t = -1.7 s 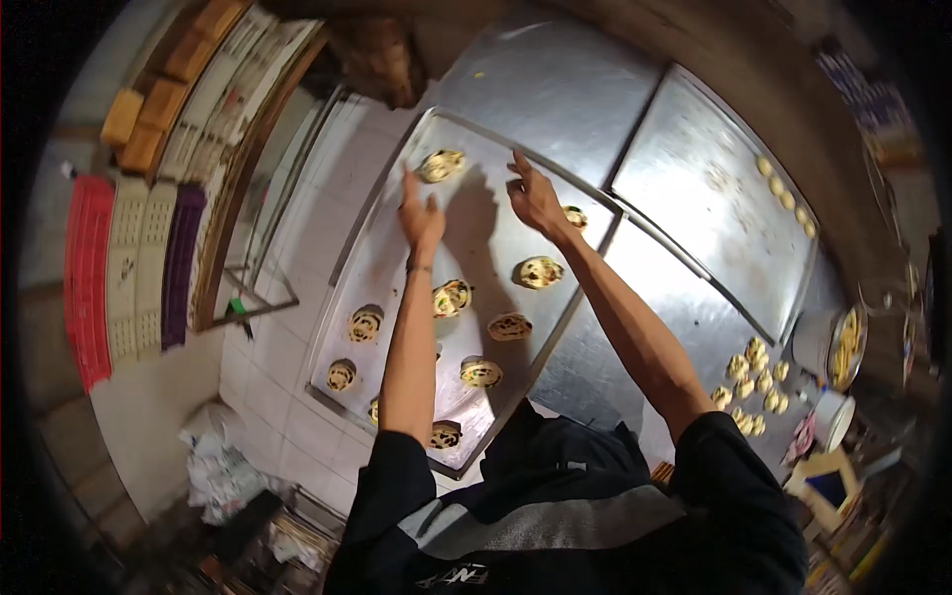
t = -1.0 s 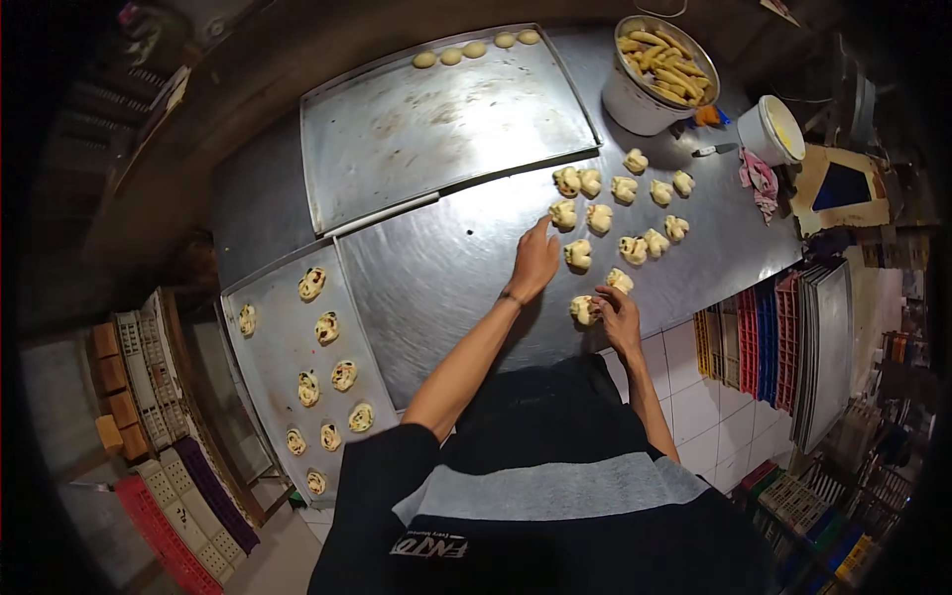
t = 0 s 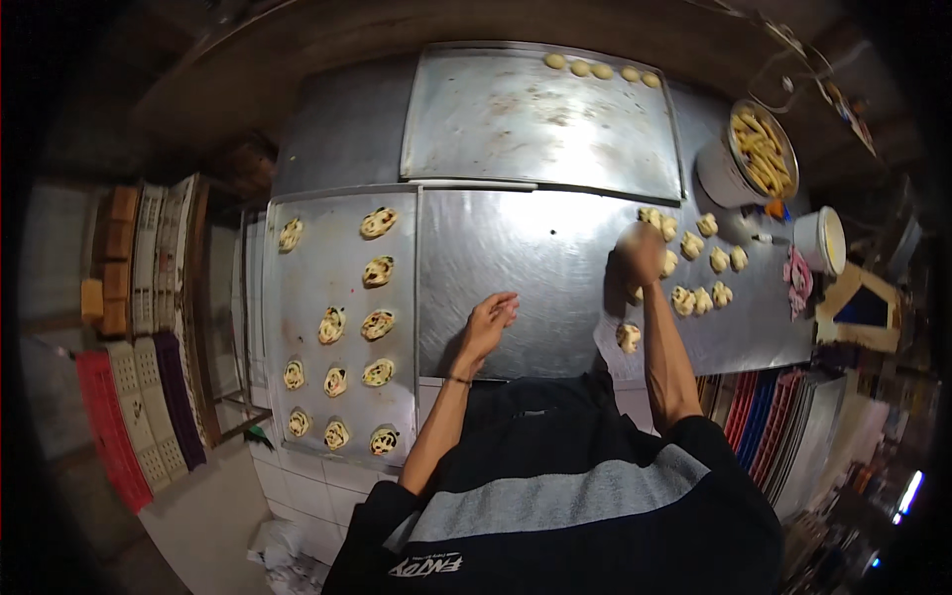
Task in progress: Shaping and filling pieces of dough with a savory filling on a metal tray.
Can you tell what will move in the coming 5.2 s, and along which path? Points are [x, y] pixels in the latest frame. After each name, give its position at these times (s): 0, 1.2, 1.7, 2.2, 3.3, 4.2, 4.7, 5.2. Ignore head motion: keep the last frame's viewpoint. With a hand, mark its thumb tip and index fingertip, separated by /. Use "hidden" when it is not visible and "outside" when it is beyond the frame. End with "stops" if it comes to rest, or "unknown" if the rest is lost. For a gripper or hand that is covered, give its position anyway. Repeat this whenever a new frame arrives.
swirled filled dough piece: [634, 245] [348, 244] [368, 232] [376, 230] [336, 224] stops
swirled filled dough piece: [629, 338] [629, 338] [629, 338] [629, 338] [629, 338] [555, 292] [384, 357] [320, 311]
left hand: [511, 305]/[515, 296] [445, 249]/[437, 239] [426, 245]/[415, 239] [406, 245]/[390, 235] [447, 284]/[442, 263] [523, 275]/[525, 264] [428, 325]/[419, 309] [373, 257]/[370, 253]
right hand: [621, 240]/[631, 231] [461, 232]/[460, 225] [449, 220]/[447, 210] [458, 217]/[447, 203] [656, 328]/[650, 306] [544, 286]/[546, 251] [452, 298]/[442, 292] [396, 238]/[391, 237]

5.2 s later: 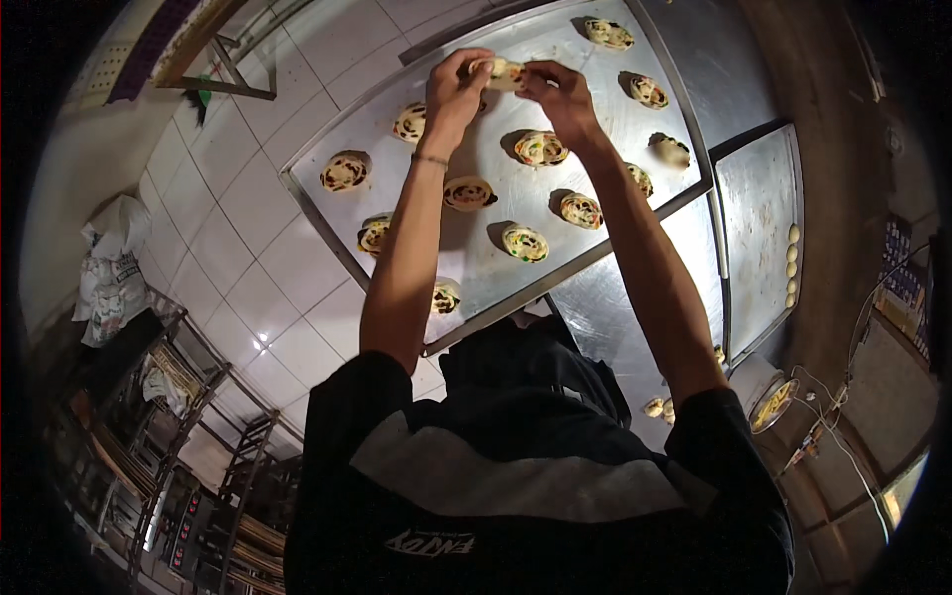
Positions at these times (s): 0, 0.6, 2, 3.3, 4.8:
swirled filled dough piece: [500, 73] [457, 84] stops
swirled filled dough piece: hidden hidden [621, 295] [566, 98] [523, 56]
swirled filled dough piece: [675, 373] [675, 373] [675, 373] hidden [621, 269]
left hand: [493, 65]/[493, 58] [442, 66]/[432, 35] [543, 243]/[553, 230] [532, 88]/[526, 73] [586, 267]/[614, 261]
right hand: [524, 75]/[519, 68] [525, 113]/[523, 77] [554, 247]/[568, 235] [578, 107]/[582, 99] [595, 328]/[603, 320]

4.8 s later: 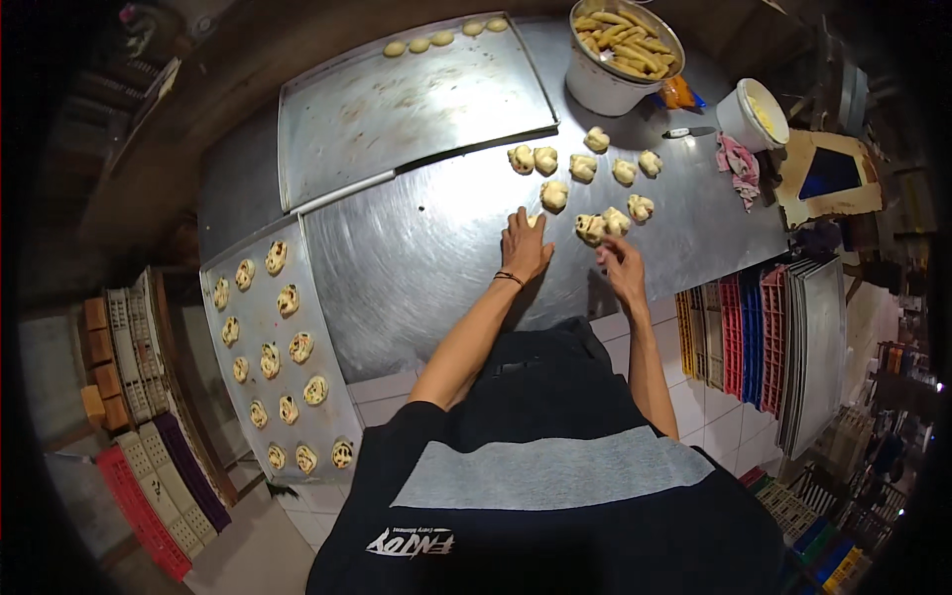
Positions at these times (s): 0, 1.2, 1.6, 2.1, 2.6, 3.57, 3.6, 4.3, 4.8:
swirled filled dough piece: [531, 222] [333, 337] [311, 298] [334, 294] [275, 315] stops
swirled dough piece with green flecks: [315, 390] [315, 390] [315, 390] [315, 390] [315, 390] [362, 356] [365, 361] [385, 371] [385, 371]
swirled filled dough piece: [289, 409] [289, 409] [289, 409] [289, 409] [289, 409] [289, 409] [289, 409] [342, 374] [333, 387]
left hand: [545, 246]/[542, 215] [405, 312]/[400, 298] [368, 274]/[354, 265] [406, 278]/[385, 272] [393, 381]/[373, 377] [392, 336]/[383, 331] [397, 331]/[389, 327] [392, 315]/[382, 312] [391, 403]/[374, 406]
right hand: [606, 248]/[601, 237] [414, 286]/[414, 285] [382, 241]/[381, 245] [418, 251]/[405, 246] [467, 238]/[454, 237] [412, 314]/[396, 308] [411, 317]/[396, 310] [413, 302]/[399, 293] [434, 300]/[411, 293]

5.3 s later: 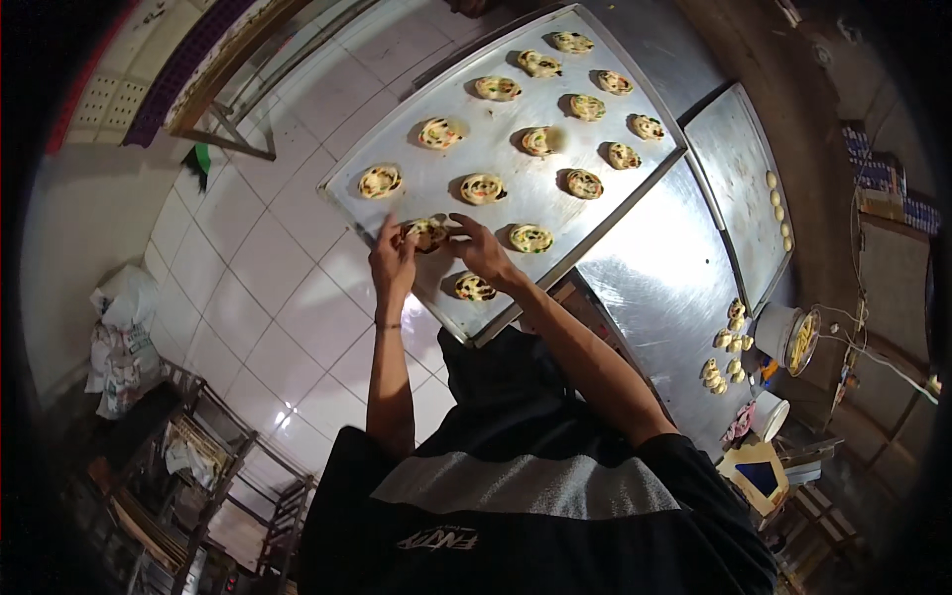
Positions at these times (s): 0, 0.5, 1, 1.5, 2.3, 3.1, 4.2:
swirled filled dough piece: [424, 235] [271, 285] stops
left hand: [411, 235]/[396, 215] [364, 261]/[363, 260] [225, 274]/[232, 271] [295, 107]/[306, 106] [397, 47]/[423, 61] [597, 327]/[583, 333] [656, 331]/[647, 336]
right hand: [455, 248]/[449, 227] [574, 269]/[569, 273] [437, 240]/[440, 231] [443, 247]/[442, 241] [416, 446]/[417, 447] [439, 543]/[448, 541] [531, 565]/[526, 565]

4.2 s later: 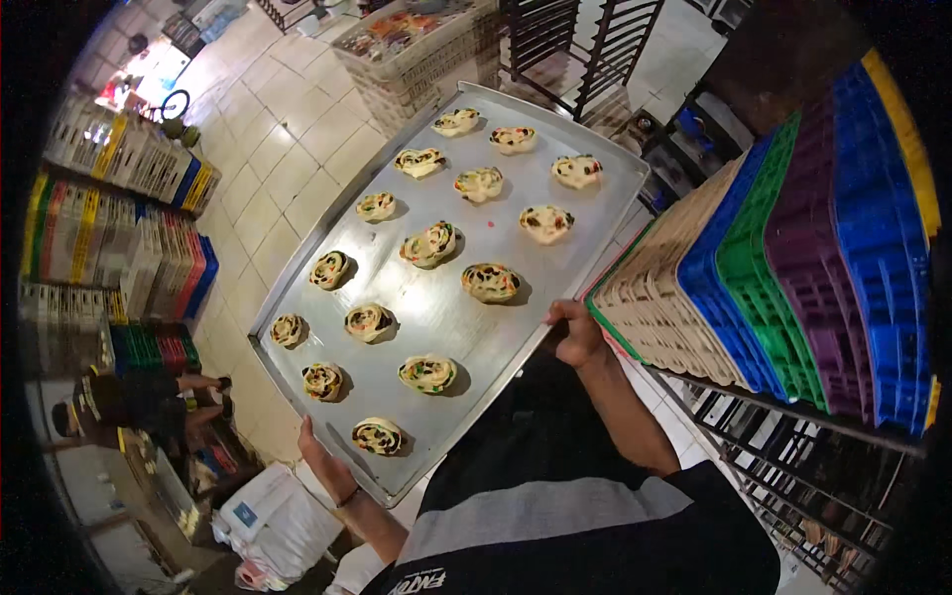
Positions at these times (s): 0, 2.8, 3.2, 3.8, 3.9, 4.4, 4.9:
left hand: [304, 426]/[314, 411] [445, 575]/outside outside outside outside outside outside
right hand: [550, 305]/[553, 310] [453, 559]/[473, 548] outside outside outside [423, 551]/[430, 547] [398, 475]/[415, 452]

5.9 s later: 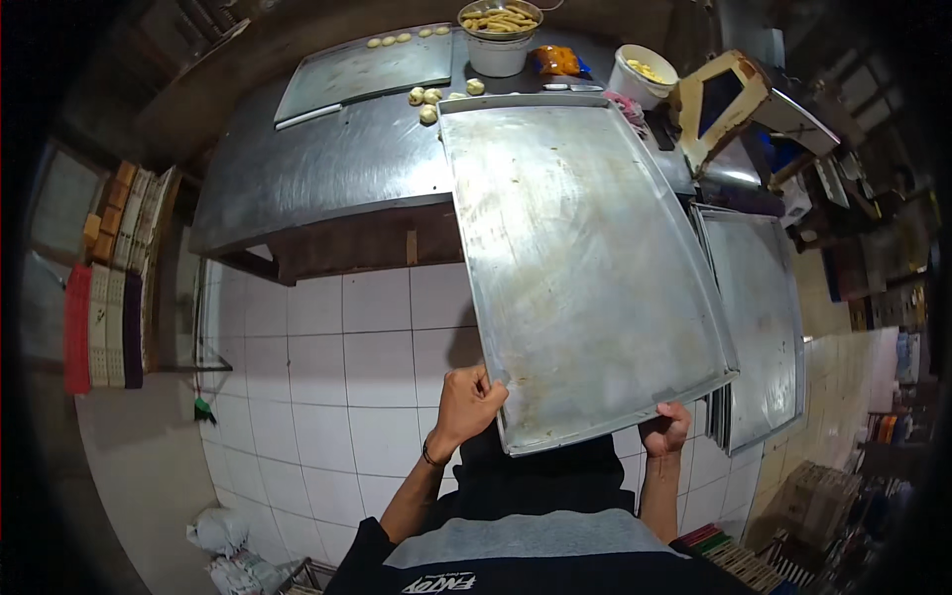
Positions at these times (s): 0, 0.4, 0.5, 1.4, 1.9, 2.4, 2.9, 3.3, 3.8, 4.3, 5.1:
metal baking tray with five dough balls: [369, 70] [369, 70] [369, 70] [369, 70] [369, 70] [369, 70] [346, 113] [304, 144] [295, 239] [276, 230] [276, 230]
empty metal baking tray: [580, 268] [669, 304] [695, 337] [733, 240] stops
white rolling pin: [308, 116] [308, 116] [308, 116] [308, 116] [308, 116] [303, 225] [376, 317] [301, 307] [323, 292] [337, 273] [347, 180]
left hand: [499, 385]/[480, 398] [559, 383]/[545, 388] [588, 399]/[577, 399] [546, 299]/[549, 284] [408, 229]/[399, 216] [337, 281]/[324, 263] [406, 370]/[395, 368] [321, 342]/[308, 339] [351, 353]/[338, 327] [350, 338]/[348, 322] [336, 234]/[335, 233]
right hand: [662, 407]/[657, 389] [694, 475]/[701, 449] [702, 496]/[713, 473] [745, 380]/[749, 369] [517, 267]/[504, 257] [448, 250]/[443, 252] [489, 203]/[485, 216] [423, 202]/[435, 222] [366, 207]/[370, 211] [516, 328]/[511, 318] [515, 286]/[521, 283]

